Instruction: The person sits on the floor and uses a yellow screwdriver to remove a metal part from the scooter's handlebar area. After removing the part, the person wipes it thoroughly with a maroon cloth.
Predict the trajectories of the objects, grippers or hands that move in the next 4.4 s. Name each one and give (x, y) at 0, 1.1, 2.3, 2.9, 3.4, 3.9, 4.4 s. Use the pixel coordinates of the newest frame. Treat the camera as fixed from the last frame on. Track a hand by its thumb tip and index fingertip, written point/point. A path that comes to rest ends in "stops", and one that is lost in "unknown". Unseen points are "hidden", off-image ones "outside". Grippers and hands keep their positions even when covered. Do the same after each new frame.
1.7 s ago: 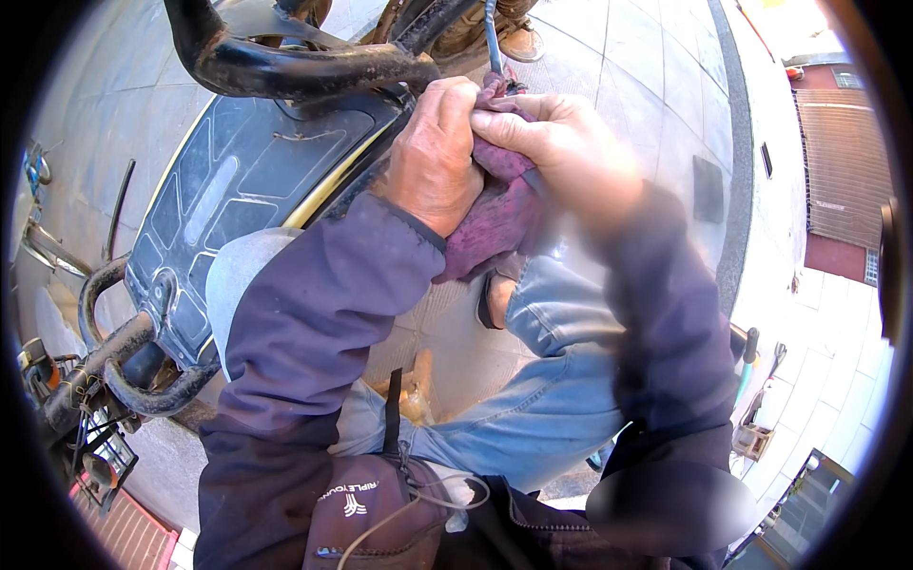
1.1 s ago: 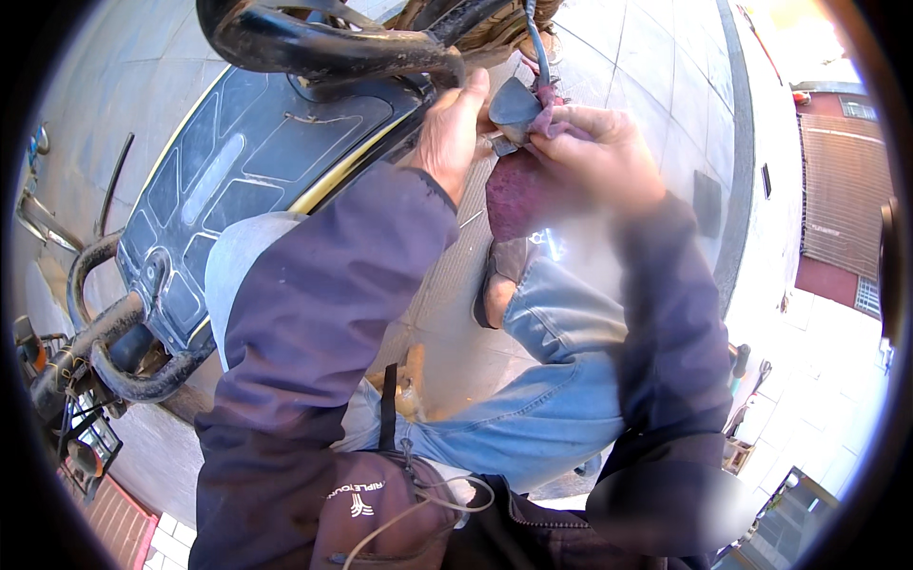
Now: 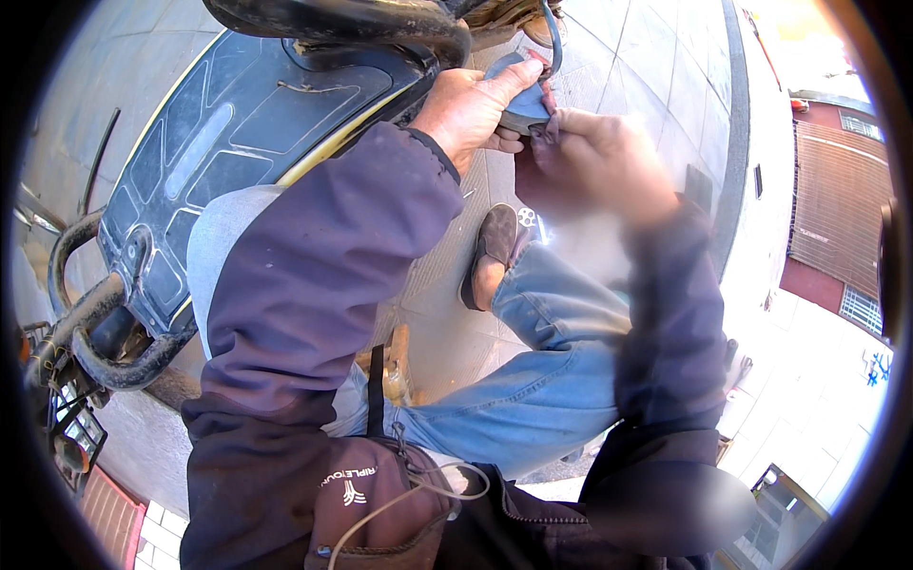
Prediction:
maroon cloth: (545, 164) (536, 182) (579, 154) (553, 167) (538, 182) (582, 151) (534, 180)
left hand: (534, 67)/(538, 90) (538, 63)/(545, 93) (501, 75)/(525, 80) (511, 72)/(535, 79) (522, 73)/(534, 86) (516, 70)/(536, 92) (527, 73)/(540, 93)
right hand: (563, 144)/(549, 139) (586, 113)/(554, 96) (641, 121)/(620, 95) (591, 134)/(578, 105) (543, 155)/(542, 148) (635, 100)/(624, 75) (554, 128)/(550, 118)

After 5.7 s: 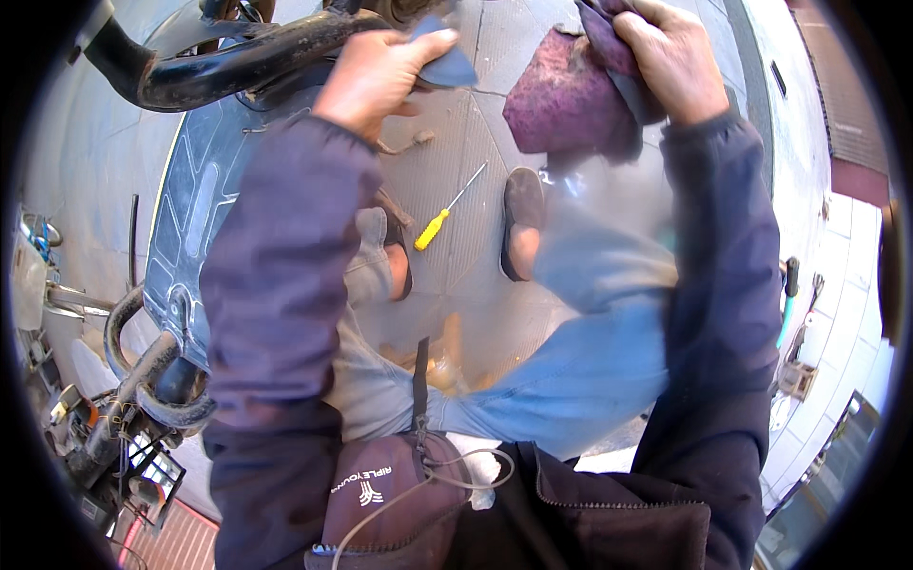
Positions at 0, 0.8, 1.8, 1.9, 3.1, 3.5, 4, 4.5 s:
maroon cloth: (573, 97) (575, 89) (569, 103) (567, 103) (479, 177) (462, 174) (492, 164) (446, 241)
gray scooter part with cable: (445, 60) (476, 67) (489, 51) (491, 51) (468, 71) (459, 65) (471, 72) (482, 71)
left hand: (452, 33)/(441, 56) (469, 30)/(491, 51) (434, 9)/(500, 21) (438, 9)/(502, 22) outside/(472, 50) outside/(470, 40) outside/(466, 53) outside/(473, 54)
right hand: (617, 12)/(602, 11) (637, 33)/(622, 12) (627, 33)/(608, 17) (622, 34)/(601, 19) (500, 133)/(475, 121) (490, 144)/(438, 115) (512, 145)/(474, 127) (527, 155)/(451, 104)

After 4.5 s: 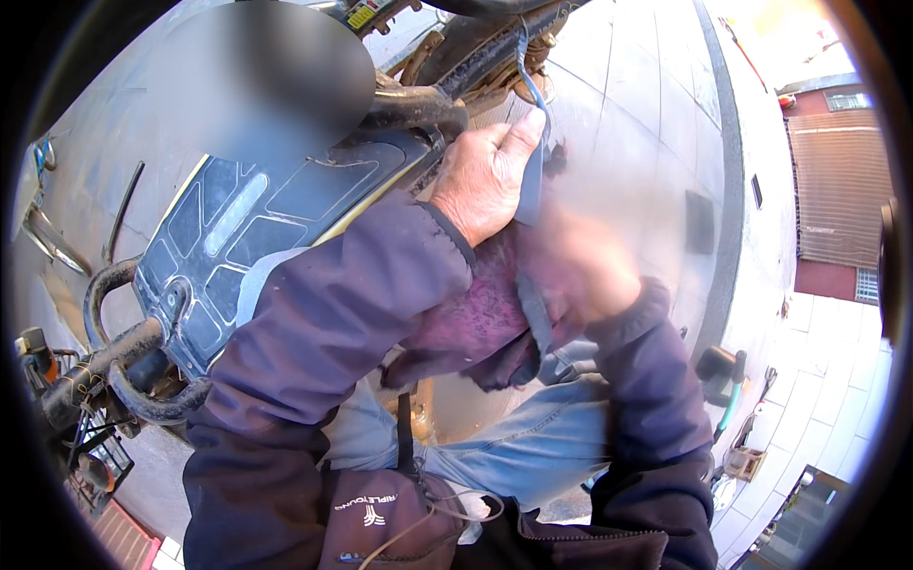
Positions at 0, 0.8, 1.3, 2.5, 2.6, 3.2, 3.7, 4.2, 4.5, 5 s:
maroon cloth: (488, 311) (526, 283) (521, 276) (525, 268) (527, 268) (523, 258) (520, 271) (526, 262) (553, 254) (580, 213)
gray scooter part with cable: (532, 182) (532, 192) (532, 191) hidden hidden (527, 182) (527, 182) (527, 173) (513, 156) (516, 163)
left hand: (536, 118)/(525, 164) (534, 126)/(520, 170) (530, 123)/(517, 163) (535, 121)/(520, 162) (532, 119)/(523, 161) (530, 118)/(519, 163) (529, 117)/(523, 167) (525, 111)/(518, 157) (513, 94)/(525, 147) (493, 87)/(533, 122)
right hand: (558, 258)/(515, 209) (558, 252)/(519, 231) (549, 250)/(528, 243) (546, 248)/(520, 234) (544, 248)/(509, 226) (537, 242)/(534, 238) (541, 242)/(507, 218) (541, 239)/(508, 226) (586, 249)/(562, 253) (611, 211)/(596, 186)

